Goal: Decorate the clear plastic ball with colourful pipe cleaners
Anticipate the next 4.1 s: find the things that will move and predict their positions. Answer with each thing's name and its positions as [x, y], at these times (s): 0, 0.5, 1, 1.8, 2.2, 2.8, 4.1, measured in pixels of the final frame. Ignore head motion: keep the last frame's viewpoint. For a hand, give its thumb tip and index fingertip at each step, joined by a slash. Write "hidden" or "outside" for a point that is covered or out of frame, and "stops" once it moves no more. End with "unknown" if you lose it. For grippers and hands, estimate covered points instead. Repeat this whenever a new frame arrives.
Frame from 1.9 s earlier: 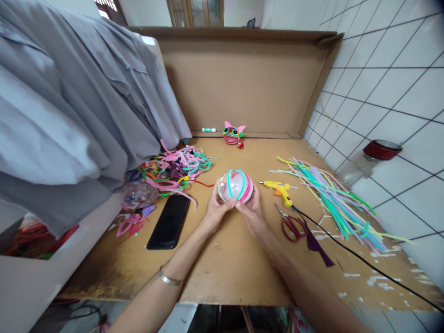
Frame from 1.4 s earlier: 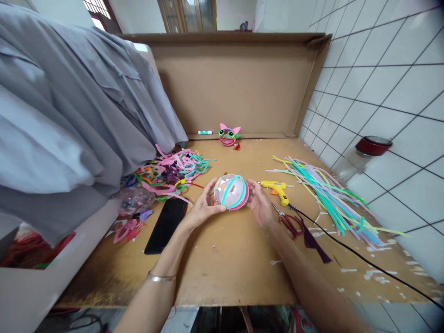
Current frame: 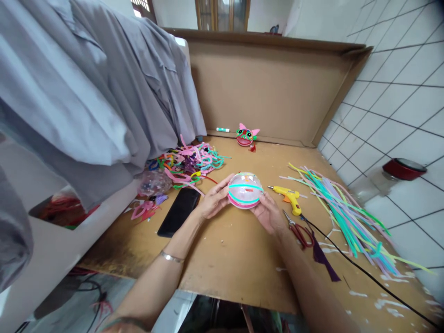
clear plastic ball with pipe cleaner stripes: [245, 191] [245, 190] [245, 189] [241, 196] [243, 201] stops
left hand: [231, 190]/[235, 175] [231, 190]/[236, 176] [232, 188]/[237, 177] [237, 193]/[237, 181] [242, 200]/[243, 187] [244, 201]/[243, 189] [249, 214]/[244, 187]
right hand: [258, 195]/[257, 191] [259, 196]/[258, 191] [258, 194]/[255, 190] [256, 200]/[264, 180] [248, 205]/[252, 183] stops

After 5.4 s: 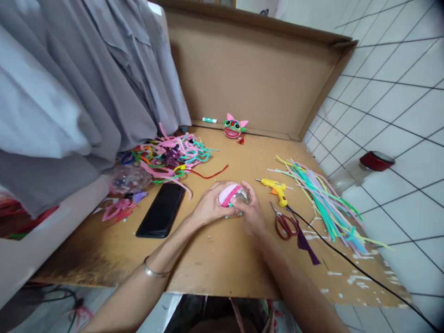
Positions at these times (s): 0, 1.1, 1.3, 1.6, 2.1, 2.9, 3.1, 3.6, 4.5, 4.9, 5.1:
clear plastic ball with pipe cleaner stripes: [233, 197] [227, 190] [226, 187] stops
yellow hot glue gun: [276, 189] [276, 182] [274, 174] [261, 179] [259, 182] [258, 184] [259, 184] [260, 185] [260, 184] [261, 182] [268, 176]
left hand: [235, 210]/[236, 186] [233, 202]/[230, 178] [232, 201]/[228, 176] stops
right hand: [233, 198]/[242, 183] [274, 187]/[283, 186] [269, 184]/[279, 178] [258, 188]/[265, 186] [259, 189]/[264, 189] [261, 190]/[262, 187] [262, 190]/[264, 187] [262, 189]/[265, 189] [263, 190]/[265, 190] [263, 190]/[266, 184] [263, 185]/[271, 183]

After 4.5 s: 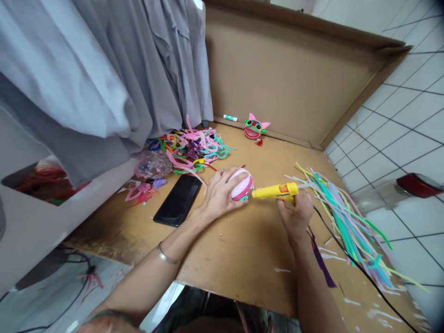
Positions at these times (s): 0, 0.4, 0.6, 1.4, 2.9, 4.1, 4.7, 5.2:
clear plastic ball with pipe cleaner stripes: [241, 186] [241, 186] [241, 187] [248, 194] stops
yellow hot glue gun: [281, 191] [282, 188] [290, 184] [301, 195] stops
right hand: [282, 197]/[285, 198] [282, 197]/[286, 192] [283, 191]/[291, 191] [299, 194]/[308, 195] [254, 204]/[248, 202] stops

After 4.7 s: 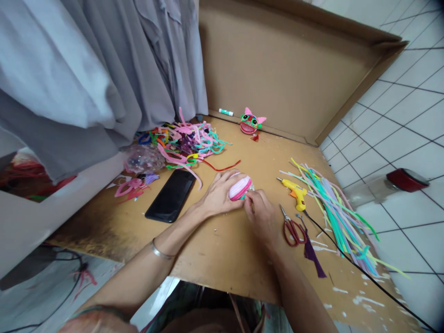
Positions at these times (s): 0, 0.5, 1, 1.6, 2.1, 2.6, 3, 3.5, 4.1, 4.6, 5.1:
clear plastic ball with pipe cleaner stripes: [241, 189] [241, 188] [241, 189] [241, 189] [242, 189] [242, 190] [242, 190] [239, 189] [237, 180] [233, 179] [233, 179]
left hand: [244, 201]/[247, 177] [244, 200]/[246, 178] [247, 202]/[247, 179] [245, 202]/[247, 180] [243, 201]/[248, 180] [243, 203]/[248, 180] [244, 203]/[249, 180] [241, 196]/[244, 177] [223, 171]/[237, 170] stops
right hand: [248, 199]/[243, 198] [249, 199]/[244, 199] [245, 199]/[256, 185] [246, 197]/[256, 186] [245, 198]/[256, 185] [246, 198]/[256, 184] [246, 197]/[256, 185] [250, 193]/[258, 183] [269, 185]/[259, 184] [263, 188]/[256, 187] [258, 190]/[254, 190]

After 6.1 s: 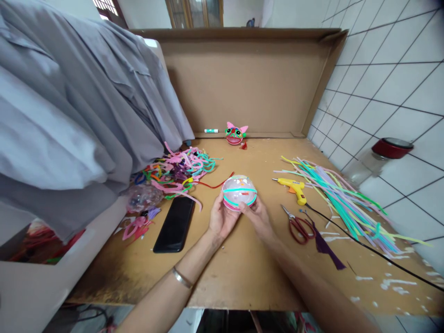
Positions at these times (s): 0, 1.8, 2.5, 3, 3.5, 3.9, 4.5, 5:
right hand: [239, 202]/[241, 190] [257, 193]/[250, 186] [251, 196]/[251, 186] [268, 190]/[268, 199] [266, 187]/[266, 190] [265, 188]/[266, 188] [270, 183]/[272, 196] [265, 187]/[266, 186]

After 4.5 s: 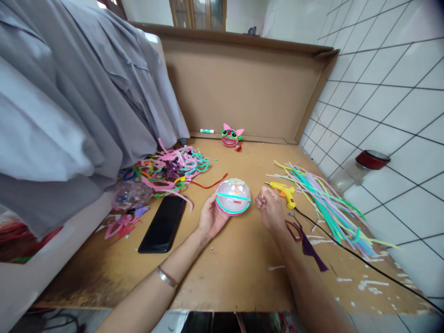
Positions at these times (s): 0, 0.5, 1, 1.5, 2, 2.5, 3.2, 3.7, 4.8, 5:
left hand: [218, 193]/[226, 185] [218, 192]/[227, 185] [219, 191]/[228, 186] [219, 192]/[227, 186] [218, 191]/[227, 184] [235, 206]/[230, 188] [235, 207]/[232, 189] [235, 207]/[231, 189] [241, 212]/[235, 191] [242, 212]/[236, 191]
right hand: [263, 186]/[263, 199] [258, 190]/[258, 189] [264, 186]/[258, 195] [264, 190]/[261, 200] [256, 188]/[249, 189] [235, 206]/[252, 180] [238, 206]/[251, 181] [237, 207]/[248, 183] [240, 210]/[246, 184] [241, 211]/[246, 184]

